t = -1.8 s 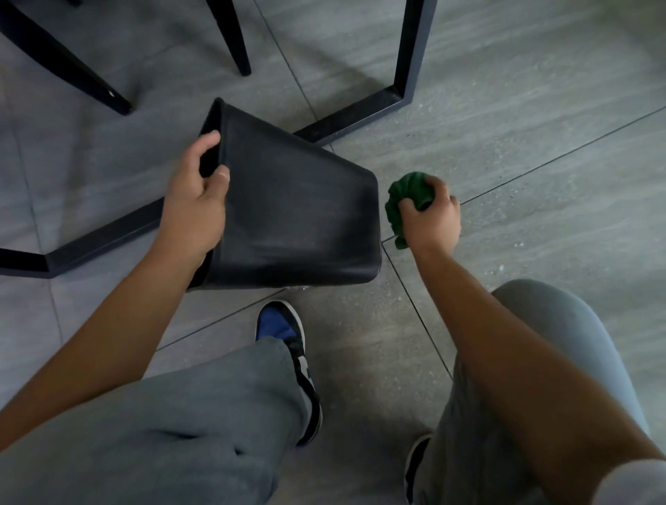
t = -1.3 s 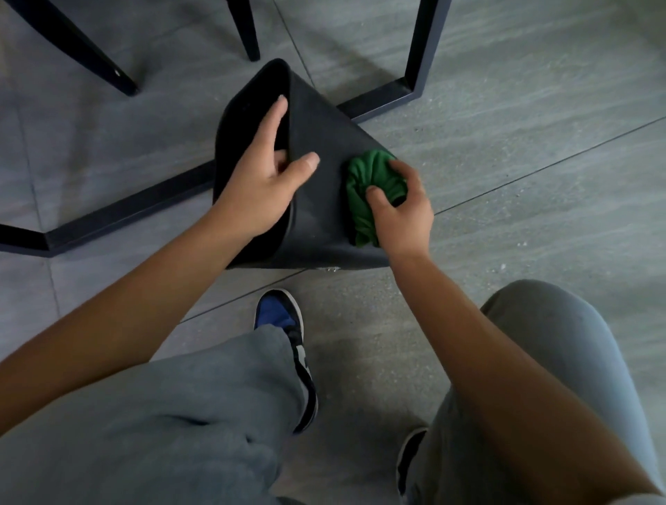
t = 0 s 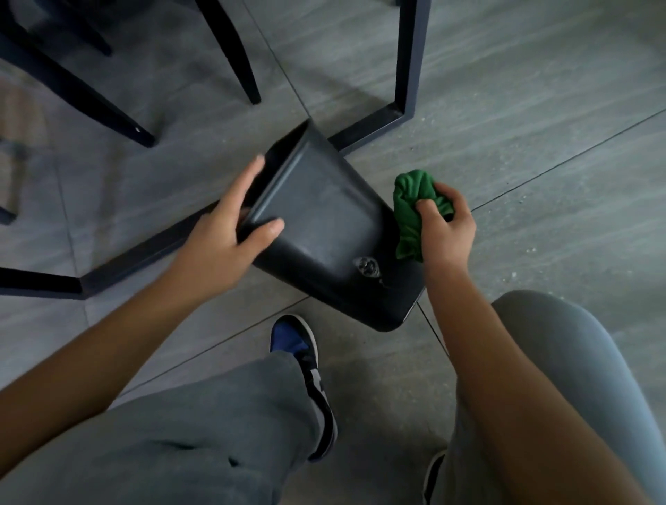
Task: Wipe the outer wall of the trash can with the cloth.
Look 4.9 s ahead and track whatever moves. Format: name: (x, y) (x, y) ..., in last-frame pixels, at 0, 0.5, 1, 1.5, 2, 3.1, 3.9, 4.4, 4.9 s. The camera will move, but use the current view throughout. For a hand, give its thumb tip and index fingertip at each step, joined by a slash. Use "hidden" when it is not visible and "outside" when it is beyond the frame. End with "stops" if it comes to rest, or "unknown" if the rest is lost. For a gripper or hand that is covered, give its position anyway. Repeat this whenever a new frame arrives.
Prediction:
black plastic trash can: (329, 229) (307, 220) (306, 217) (341, 232) (303, 219) (287, 216) (290, 242) (288, 216) (289, 218)
green cloth: (416, 211) (410, 220) (401, 204) (267, 158) (411, 203) (366, 212) (267, 140) (393, 191) (338, 155)
left hand: (281, 223)/(265, 156) (250, 197)/(241, 163) (254, 199)/(221, 150) (228, 182)/(270, 196) (238, 197)/(235, 165) (227, 189)/(226, 157) (233, 192)/(232, 157) (228, 191)/(222, 159) (244, 186)/(238, 151)
right hand: (423, 202)/(428, 185) (428, 208)/(412, 213) (389, 215)/(408, 183) (245, 184)/(254, 144) (402, 212)/(423, 186) (357, 226)/(368, 197) (270, 173)/(262, 142) (390, 208)/(386, 190) (338, 160)/(335, 134)

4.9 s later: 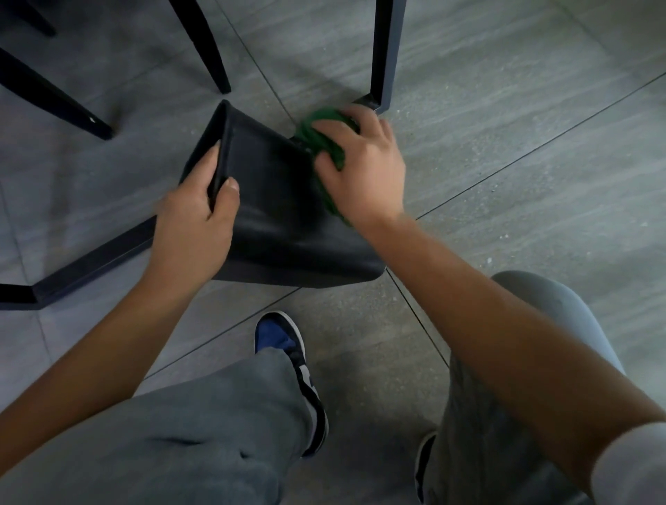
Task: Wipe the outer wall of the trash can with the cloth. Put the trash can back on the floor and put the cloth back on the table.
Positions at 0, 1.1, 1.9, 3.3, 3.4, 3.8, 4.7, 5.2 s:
black plastic trash can: (283, 208) (287, 194) (288, 214) (249, 209) stops
green cloth: (326, 144) (381, 174) (408, 172) (336, 103) (325, 120) (310, 167) hidden hidden
left hand: (229, 176)/(221, 139) (300, 205)/(280, 124) (360, 288)/(389, 230) (169, 187)/(147, 155) (211, 156)/(206, 131) (288, 109)/(296, 112) unknown
right hand: (326, 149)/(322, 122) (389, 143)/(383, 123) (388, 173)/(409, 140) (327, 78)/(332, 51) (331, 73)/(310, 77) (302, 151)/(287, 149) unknown

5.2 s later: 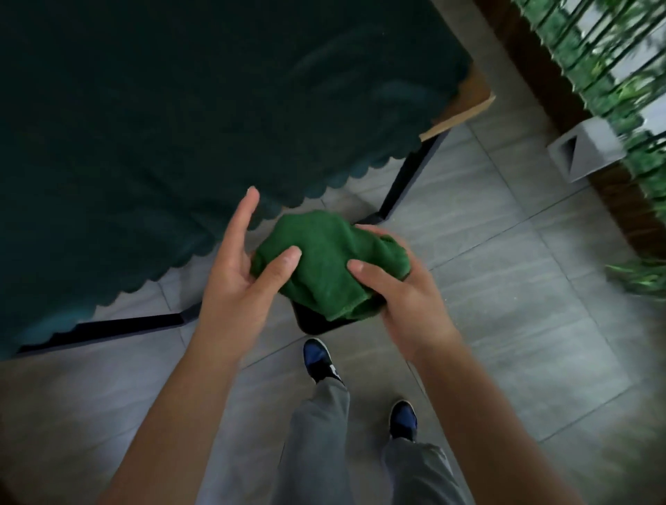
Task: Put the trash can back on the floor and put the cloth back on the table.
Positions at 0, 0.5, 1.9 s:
green cloth: (328, 262) (227, 168) (225, 116)
left hand: (297, 253)/(262, 192) (185, 159)/(196, 129) (197, 109)/(179, 117)
right hand: (352, 267)/(354, 236) (239, 146)/(249, 100) (235, 82)/(246, 56)

